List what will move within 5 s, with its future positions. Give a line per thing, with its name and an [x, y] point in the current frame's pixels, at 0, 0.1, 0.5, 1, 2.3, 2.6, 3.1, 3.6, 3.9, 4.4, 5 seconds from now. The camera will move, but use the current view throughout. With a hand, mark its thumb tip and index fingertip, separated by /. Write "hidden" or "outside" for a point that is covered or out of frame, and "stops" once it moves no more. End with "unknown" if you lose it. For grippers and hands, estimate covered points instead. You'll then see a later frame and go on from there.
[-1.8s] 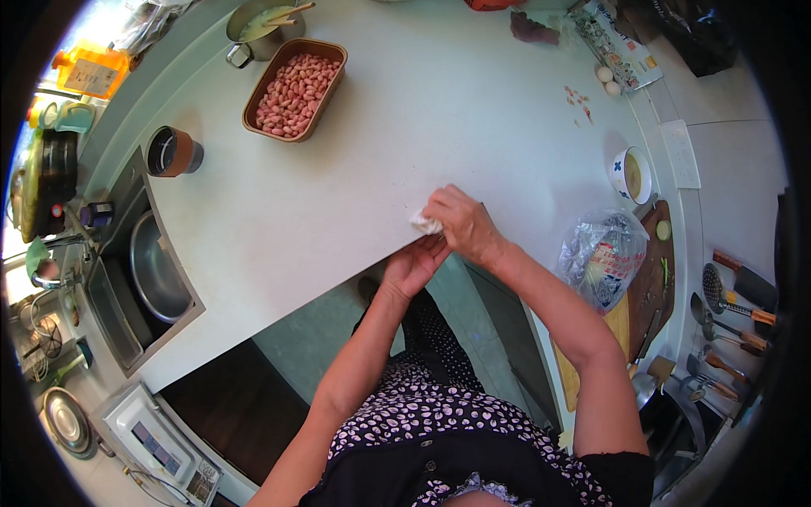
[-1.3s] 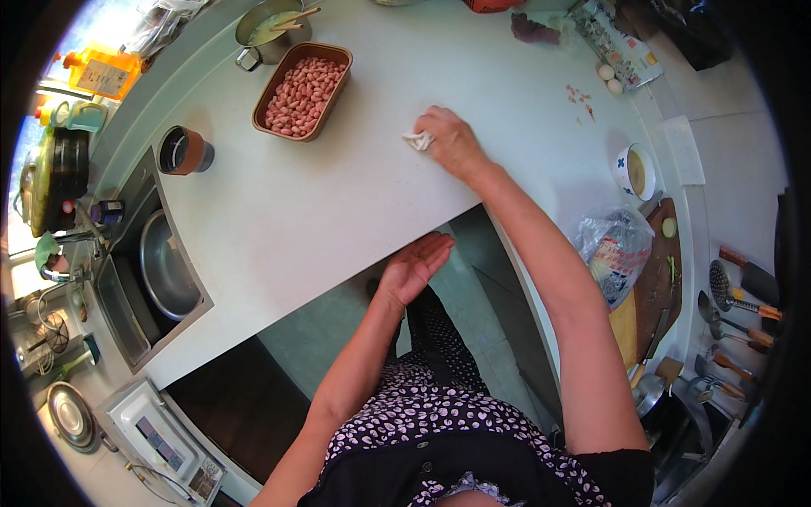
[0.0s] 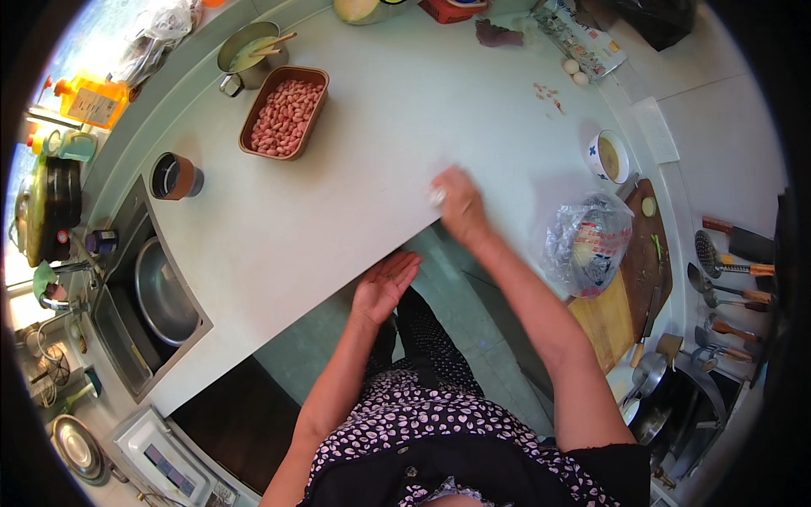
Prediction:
crumpled white tissue: [437, 196] [405, 250] [483, 86] [424, 124] [391, 212] [364, 245] [334, 296] [344, 287] [343, 291] [342, 253] [385, 160]
left hand: [380, 256]/[403, 252] [380, 258]/[401, 255] [381, 266]/[405, 266] [373, 259]/[401, 259] [381, 262]/[403, 256] [371, 269]/[391, 263] [346, 297]/[368, 290] [309, 296]/[331, 289] [331, 293]/[334, 289] [340, 253]/[332, 254] [333, 157]/[369, 168]
right hand: [443, 188]/[439, 188] [411, 243]/[411, 241] [484, 90]/[484, 87] [427, 121]/[425, 118] [394, 205]/[394, 204] [378, 248]/[374, 247] [344, 288]/[338, 285] [352, 282]/[335, 272] [350, 284]/[344, 272] [362, 249]/[355, 242] [397, 157]/[395, 151]

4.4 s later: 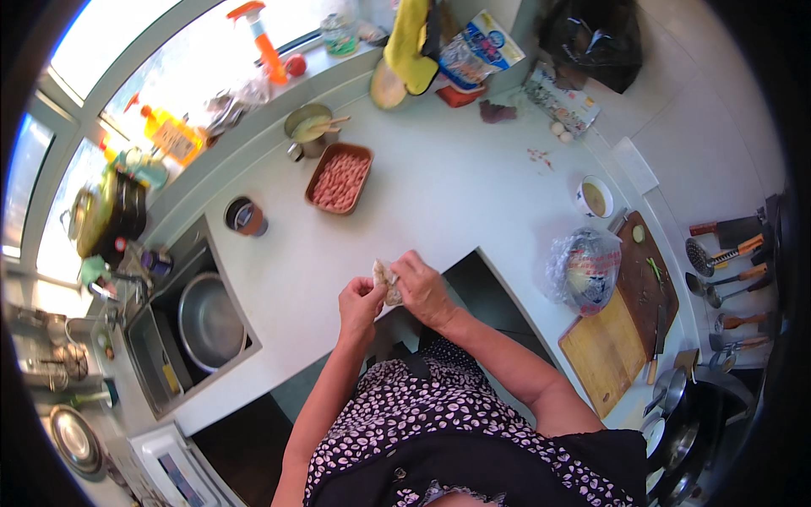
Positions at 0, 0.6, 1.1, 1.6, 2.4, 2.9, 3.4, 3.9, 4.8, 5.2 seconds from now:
crumpled white tissue: [387, 283] [419, 214] [490, 96] [484, 91] hidden hidden hidden hidden hidden hidden
left hand: [384, 284]/[378, 286] [380, 212]/[407, 220] [392, 213]/[406, 218] [382, 227]/[399, 229] [285, 234]/[301, 230] [408, 317]/[423, 326] [412, 304]/[430, 305] [516, 398]/[526, 404] outside outside
right hand: [403, 277]/[398, 272] [428, 211]/[426, 208] [496, 91]/[498, 92] [483, 86]/[483, 82] [459, 167]/[454, 163] [423, 287]/[415, 268] [423, 256]/[420, 244] [533, 428]/[531, 428] outside outside

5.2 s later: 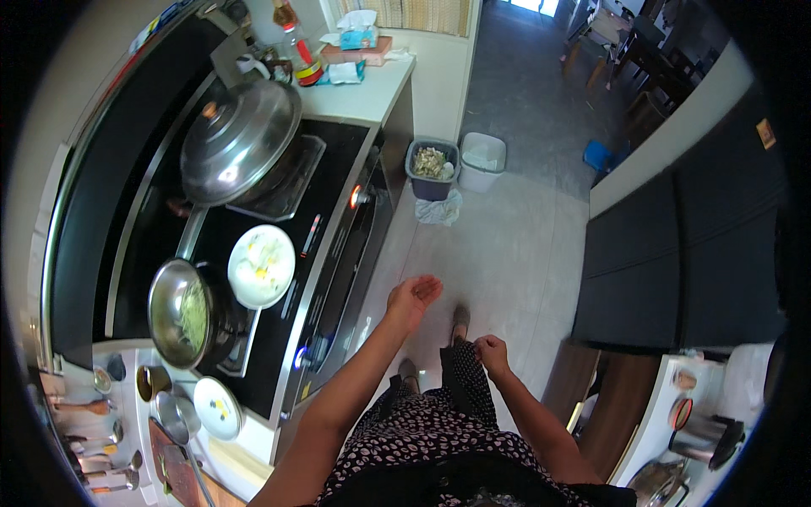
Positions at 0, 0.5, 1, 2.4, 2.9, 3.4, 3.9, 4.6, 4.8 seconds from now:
left hand: [415, 278]/[428, 277] [418, 151]/[427, 160] [408, 125]/[427, 130] [483, 24]/[454, 24] [465, 74]/[410, 61] [463, 223]/[430, 211] [500, 257]/[455, 257] [393, 286]/[317, 278] [375, 363]/[292, 343]
right hand: [476, 338]/[473, 343] [482, 205]/[479, 210] [431, 123]/[431, 117] [468, 63]/[452, 70] [425, 87]/[394, 103] [407, 169]/[388, 206] [420, 226]/[362, 228] [438, 215]/[363, 204] [483, 274]/[382, 259]

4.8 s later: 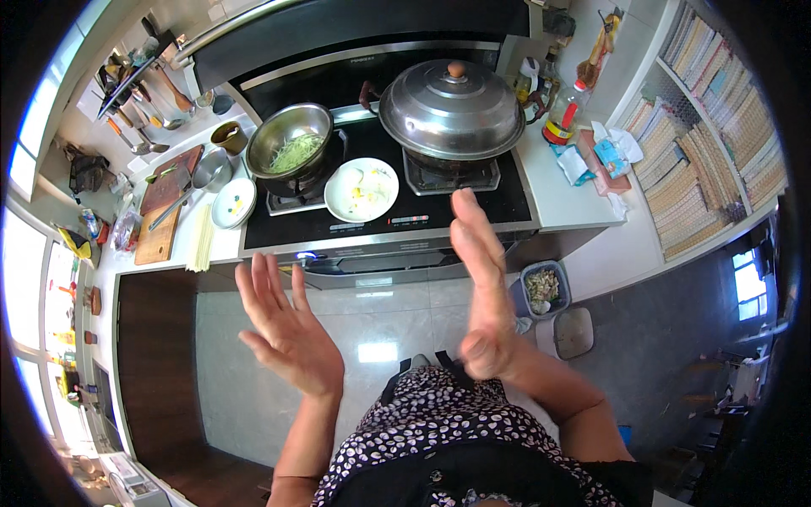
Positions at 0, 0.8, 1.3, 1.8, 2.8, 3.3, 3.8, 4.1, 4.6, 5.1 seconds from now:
large steel wok lid: [450, 108] [450, 108] [450, 108] [456, 113] [451, 106] [380, 109] [296, 122] [346, 119] [457, 110] [456, 113]
left hand: [276, 329]/[281, 261] [278, 287]/[336, 261] [411, 88]/[415, 76] [456, 79]/[441, 69] [443, 63]/[432, 59] [358, 55]/[350, 52] [268, 61]/[261, 61] [319, 58]/[311, 56] [446, 69]/[436, 65] [447, 76]/[437, 71]
right hand: [371, 386]/[346, 307] [372, 319]/[367, 283] [537, 220]/[534, 205] [689, 126]/[669, 93] [521, 227]/[517, 219] [513, 229]/[510, 222] [500, 233]/[497, 228] [500, 238]/[496, 233] [513, 246]/[509, 239] [516, 246]/[514, 239]

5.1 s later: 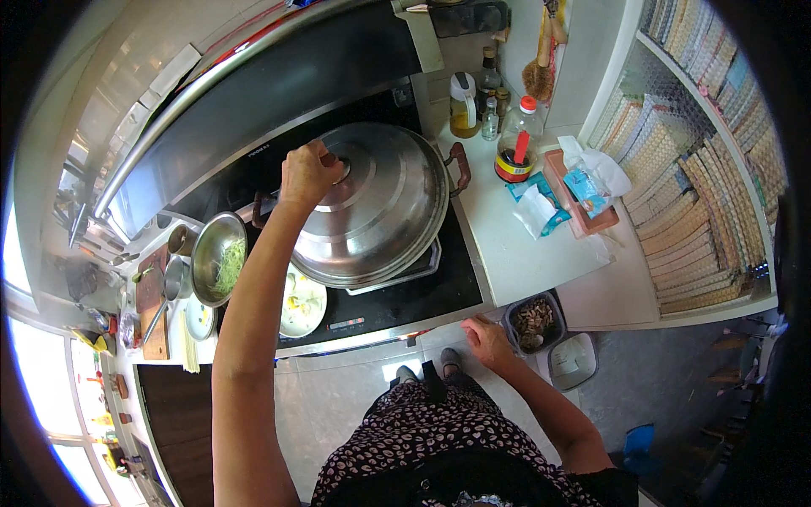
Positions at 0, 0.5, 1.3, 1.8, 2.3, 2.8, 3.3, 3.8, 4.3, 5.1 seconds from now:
large steel wok lid: [364, 203] [355, 205] [315, 218] stops
left hand: [337, 163]/[326, 159] [344, 165]/[322, 153] [296, 406]/[299, 402] [295, 418]/[297, 418] [300, 420]/[305, 423] [281, 406]/[288, 411] [226, 420]/[224, 413] [156, 382]/[157, 377] [134, 358]/[138, 356] [128, 340]/[133, 337]
right hand: [470, 332]/[466, 326] [461, 335]/[456, 330] [337, 314]/[340, 308] [335, 319]/[338, 312] [347, 352]/[344, 354] [270, 386]/[268, 386] [163, 371]/[161, 372] [65, 243]/[63, 242] [73, 188]/[74, 186] [81, 171]/[84, 167]

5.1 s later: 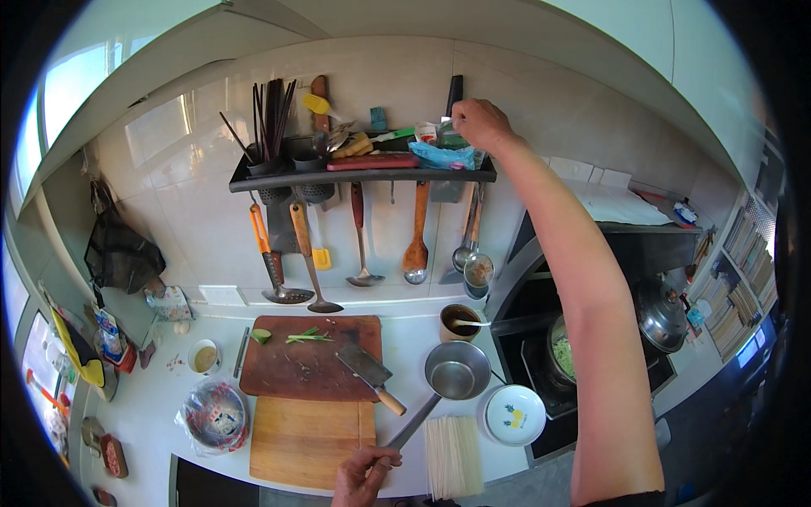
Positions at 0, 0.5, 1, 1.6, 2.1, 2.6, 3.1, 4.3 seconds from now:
green and silver seasoning packet: [450, 134] [403, 189] [389, 290] [396, 337] [396, 339] [397, 345] stops
left hand: [389, 460]/[396, 455] [375, 302]/[374, 285] [389, 298]/[390, 303] [390, 347]/[387, 354] [389, 350]/[389, 356] [390, 354]/[389, 360] stops
right hand: [461, 121]/[457, 121] [409, 174]/[416, 179] [444, 195]/[443, 190] [457, 150]/[464, 145] [452, 165]/[460, 155] [463, 151]/[466, 151] [473, 132]/[474, 136] [465, 158]/[469, 152]

